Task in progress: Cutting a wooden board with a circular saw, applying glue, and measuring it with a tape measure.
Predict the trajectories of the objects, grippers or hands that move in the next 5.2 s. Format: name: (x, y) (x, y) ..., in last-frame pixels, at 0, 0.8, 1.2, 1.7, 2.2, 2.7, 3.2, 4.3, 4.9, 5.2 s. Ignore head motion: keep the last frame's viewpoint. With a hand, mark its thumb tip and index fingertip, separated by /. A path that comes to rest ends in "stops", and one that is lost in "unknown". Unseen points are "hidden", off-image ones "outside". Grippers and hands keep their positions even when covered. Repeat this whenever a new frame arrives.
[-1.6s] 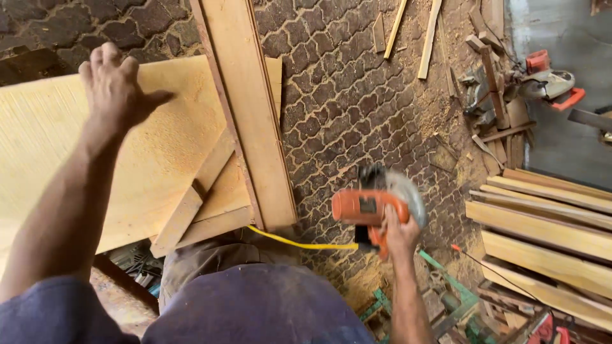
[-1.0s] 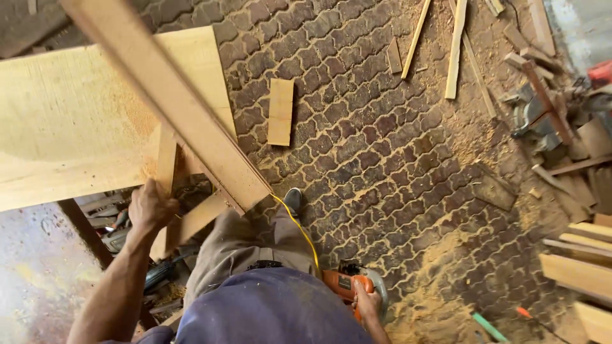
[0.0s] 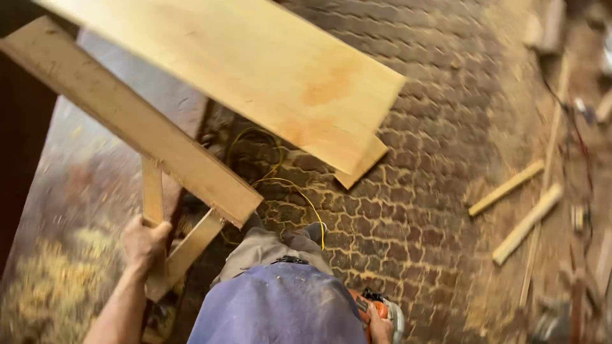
orange circular saw: (380, 312) (258, 238) (128, 205) (84, 197) (93, 187) (148, 199) (81, 197) hidden hidden hidden
wooden saw guide with triangular brace: (148, 143) (100, 215) (89, 229) (88, 226) (74, 225) (79, 226) (37, 229) hidden hidden hidden
left hand: (164, 224)/(152, 228) (90, 279)/(89, 286) (94, 289)/(87, 295) (98, 289)/(87, 294) (91, 290)/(77, 292) (102, 289)/(94, 296) (78, 286)/(49, 291) (359, 249)/(346, 244) (399, 184)/(390, 180) (484, 95)/(475, 86)
right hand: (372, 302)/(372, 312) (261, 254)/(271, 243) (113, 212)/(117, 202) (59, 213)/(77, 197) (123, 227)/(125, 222) (178, 227)/(172, 220) (134, 242)/(133, 232) outside (465, 216)/(463, 208) unknown

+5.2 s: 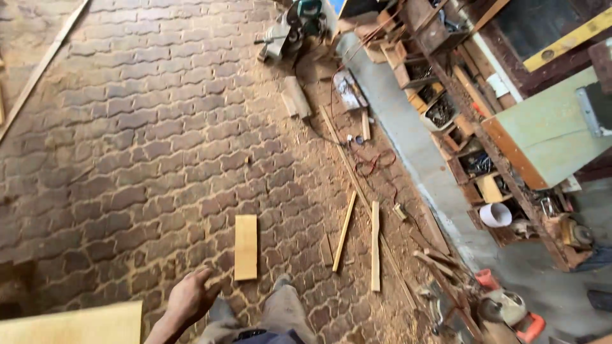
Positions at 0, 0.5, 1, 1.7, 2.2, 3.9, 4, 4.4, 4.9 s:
left hand: (220, 286)/(210, 276) (251, 216)/(235, 202) (189, 230)/(179, 242) (259, 325)/(270, 317) (255, 265)/(264, 251) unknown

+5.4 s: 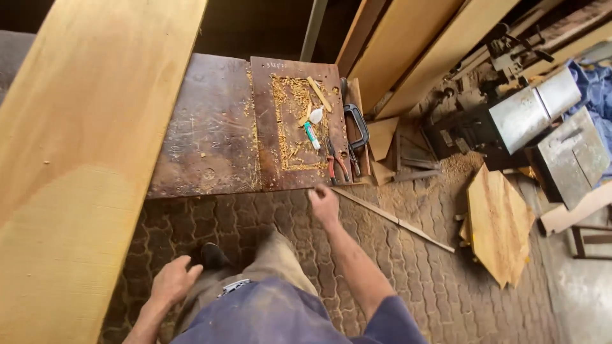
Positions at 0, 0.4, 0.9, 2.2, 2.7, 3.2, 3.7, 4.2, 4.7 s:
small white glue bottle: (317, 116) (316, 117) (214, 174) outside outside outside outside outside outside
left hand: (200, 268)/(187, 263) (214, 260)/(209, 263) (211, 248)/(207, 259) outside outside outside outside outside outside
right hand: (312, 191)/(317, 185) (312, 120)/(319, 114) (220, 176)/(210, 169) outside (1, 312)/outside (2, 311)/outside stops

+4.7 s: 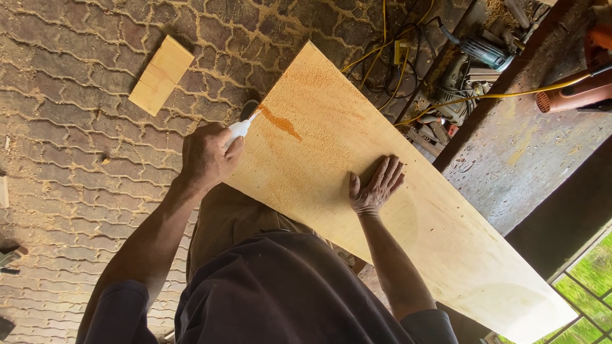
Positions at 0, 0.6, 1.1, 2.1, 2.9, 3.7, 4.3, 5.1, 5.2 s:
small white glue bottle: (238, 130) (214, 133) (190, 152) (225, 173) (232, 130) (229, 117) (311, 190) outside outside
left hand: (239, 139)/(227, 145) (218, 137)/(214, 142) (194, 157)/(193, 162) (228, 180)/(222, 176) (237, 141)/(235, 132) (233, 135)/(224, 135) (301, 196)/(309, 179) (301, 309)/(313, 297) (303, 307)/(316, 295)
right hand: (353, 174)/(389, 158) (330, 146)/(368, 120) (261, 217)/(240, 190) (339, 197)/(374, 187) (341, 192)/(378, 185) (345, 195)/(380, 185) (324, 198)/(349, 187) outside outside

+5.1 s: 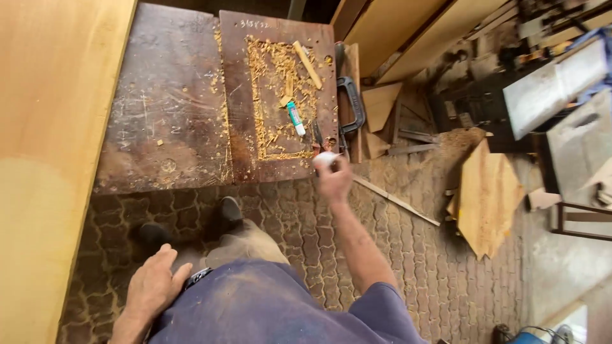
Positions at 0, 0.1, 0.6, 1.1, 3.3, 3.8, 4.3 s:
long pale wooden board: (48, 143) (48, 143) (48, 143) (48, 143) (48, 143) (79, 162) (79, 141)
small white glue bottle: (326, 160) (338, 146) (332, 124) stops
left hand: (187, 270)/(173, 255) (182, 270)/(166, 255) (177, 295)/(158, 287) (146, 338)/outside unknown
right hand: (317, 160)/(328, 156) (330, 145)/(343, 143) (326, 131)/(345, 122) (224, 228)/(228, 230) outside outside outside

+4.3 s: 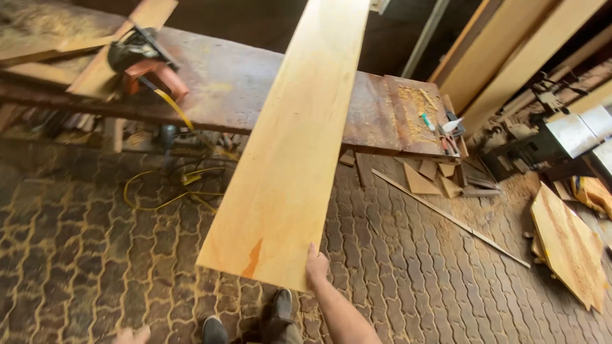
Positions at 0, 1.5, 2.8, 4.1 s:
long pale wooden board: (301, 129) (348, 171) (346, 126) (344, 139)
left hand: (155, 298)/(134, 301) (275, 273)/(261, 268) (304, 152)/(299, 161) (332, 222)/(328, 231)
right hand: (312, 242)/(307, 254) (415, 313)/(414, 316) (398, 201)/(397, 211) (409, 275)/(405, 290)

